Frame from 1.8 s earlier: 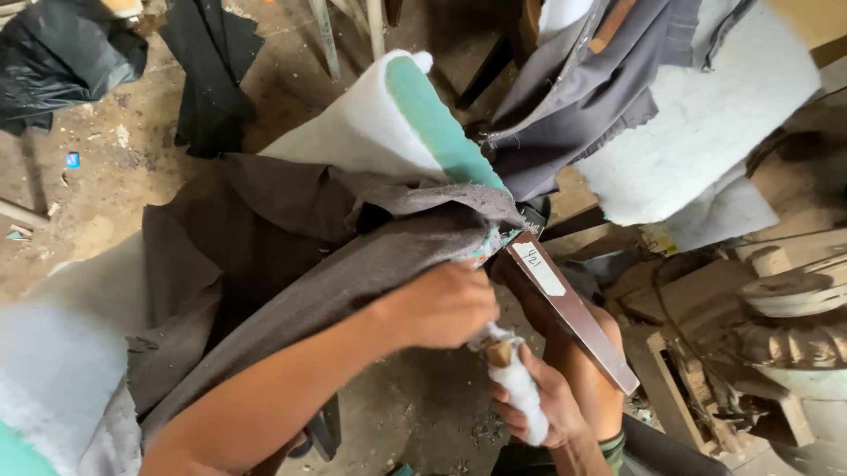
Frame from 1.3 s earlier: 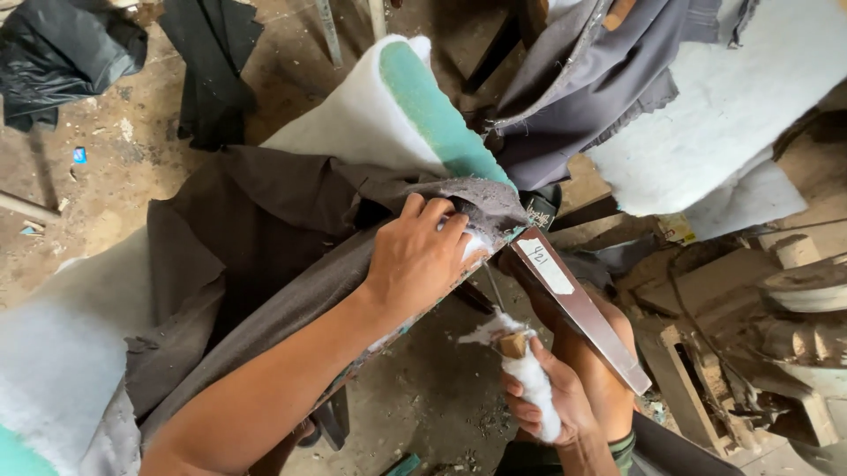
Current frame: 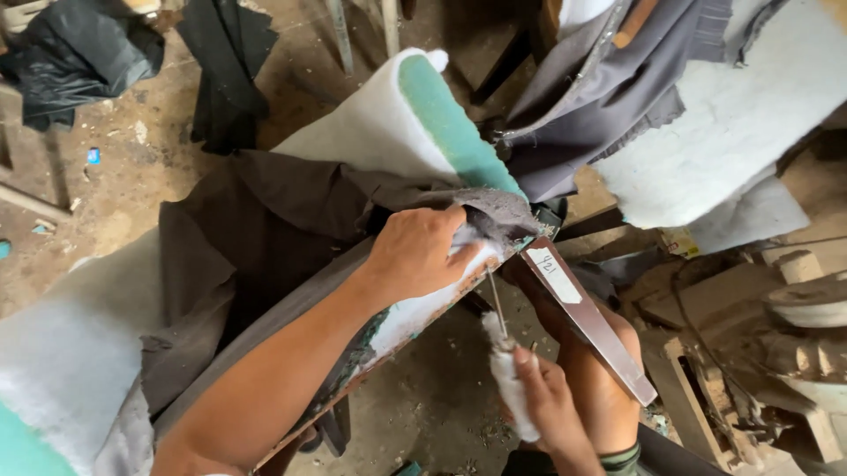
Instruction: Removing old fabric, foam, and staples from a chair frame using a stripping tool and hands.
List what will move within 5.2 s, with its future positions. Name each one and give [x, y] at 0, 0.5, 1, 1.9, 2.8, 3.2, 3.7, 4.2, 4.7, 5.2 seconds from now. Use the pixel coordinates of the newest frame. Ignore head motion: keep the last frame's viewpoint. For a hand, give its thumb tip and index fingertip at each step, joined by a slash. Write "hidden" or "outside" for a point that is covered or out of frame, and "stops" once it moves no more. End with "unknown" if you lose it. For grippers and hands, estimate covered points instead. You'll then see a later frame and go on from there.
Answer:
stripping tool with white padded handle: [506, 352] [515, 318] [565, 346] [556, 335] [527, 331] [511, 325] [526, 333] [571, 333] [549, 328] [544, 327]
brown-grey upholstery fabric: [291, 275] [298, 265] [327, 268] [320, 270] [275, 289] [278, 280] [334, 287] [323, 283] [301, 290] [275, 293]
left hand: [481, 247]/[448, 237] [454, 240]/[427, 234] [488, 254]/[506, 242] [469, 236]/[444, 235] [427, 204]/[388, 199] [426, 200]/[388, 196] [498, 241]/[506, 248] [471, 205]/[472, 203] stops
right hand: [517, 352]/[500, 376] [501, 326]/[526, 312] [542, 386]/[558, 343] [566, 372]/[571, 318] [526, 362]/[542, 322] [528, 334]/[507, 337] [543, 345]/[524, 338] [576, 353]/[588, 319] [564, 374]/[557, 327] [554, 356]/[553, 321]

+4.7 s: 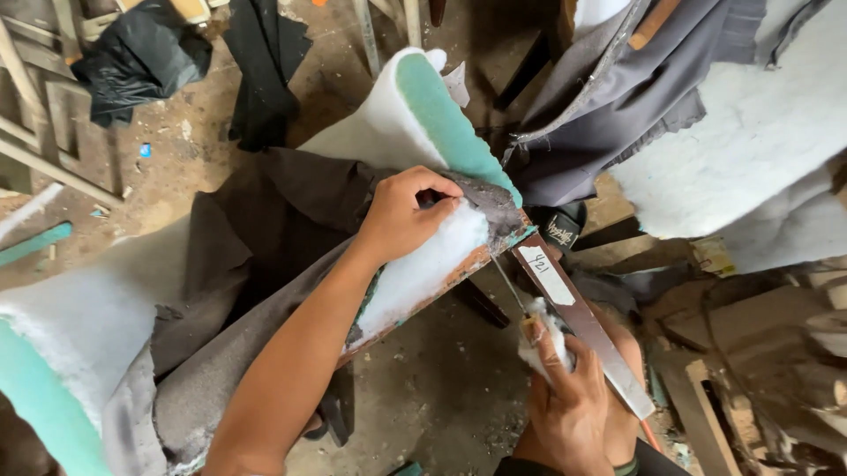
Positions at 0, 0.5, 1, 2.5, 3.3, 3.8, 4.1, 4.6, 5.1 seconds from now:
stripping tool with white padded handle: [535, 328] [533, 327] [500, 333] [549, 310] [509, 309] [519, 313] [517, 315] [515, 314] [489, 286]
brown-grey upholstery fabric: [285, 271] [263, 273] [275, 262] [254, 273] [259, 278] [262, 279] [260, 273] [268, 266] [264, 260]
left hand: [455, 199]/[461, 196] [453, 198]/[459, 195] [462, 193]/[460, 194] [450, 192]/[432, 195] [435, 219]/[429, 231] [424, 218]/[424, 231] [421, 212]/[418, 229] [418, 218]/[417, 236] [419, 208]/[407, 225]
right hand: [550, 377]/[541, 327] [540, 357]/[543, 323] [519, 350]/[494, 352] [567, 346]/[559, 289] [530, 348]/[523, 309] [531, 341]/[527, 297] [520, 343]/[528, 311] [518, 341]/[527, 305] [492, 302]/[502, 269]

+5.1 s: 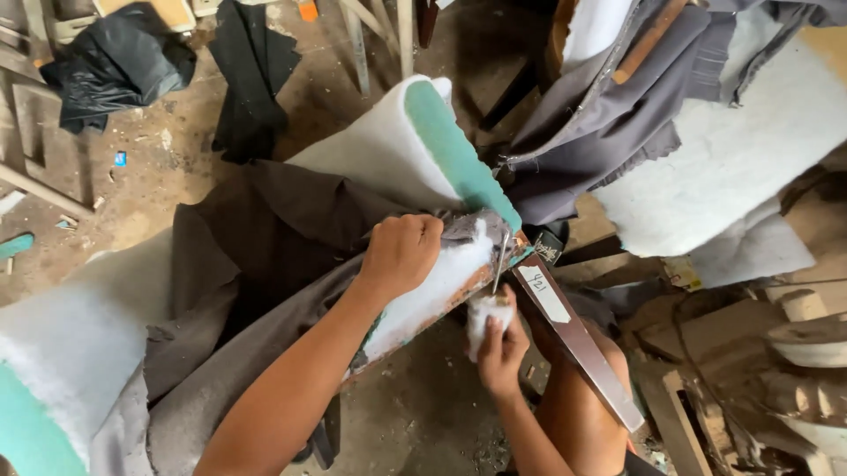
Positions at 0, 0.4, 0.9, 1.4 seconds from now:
stripping tool with white padded handle: [492, 304] [591, 351] [607, 343] [612, 311]
brown-grey upholstery fabric: [271, 278] [303, 277] [287, 294] [280, 292]
left hand: [426, 227]/[415, 244] [514, 245]/[531, 217] [482, 207]/[467, 211] [488, 235]/[454, 232]
right hand: [497, 319]/[503, 287] [597, 377]/[601, 336] [617, 355]/[626, 323] [616, 329]/[640, 295]

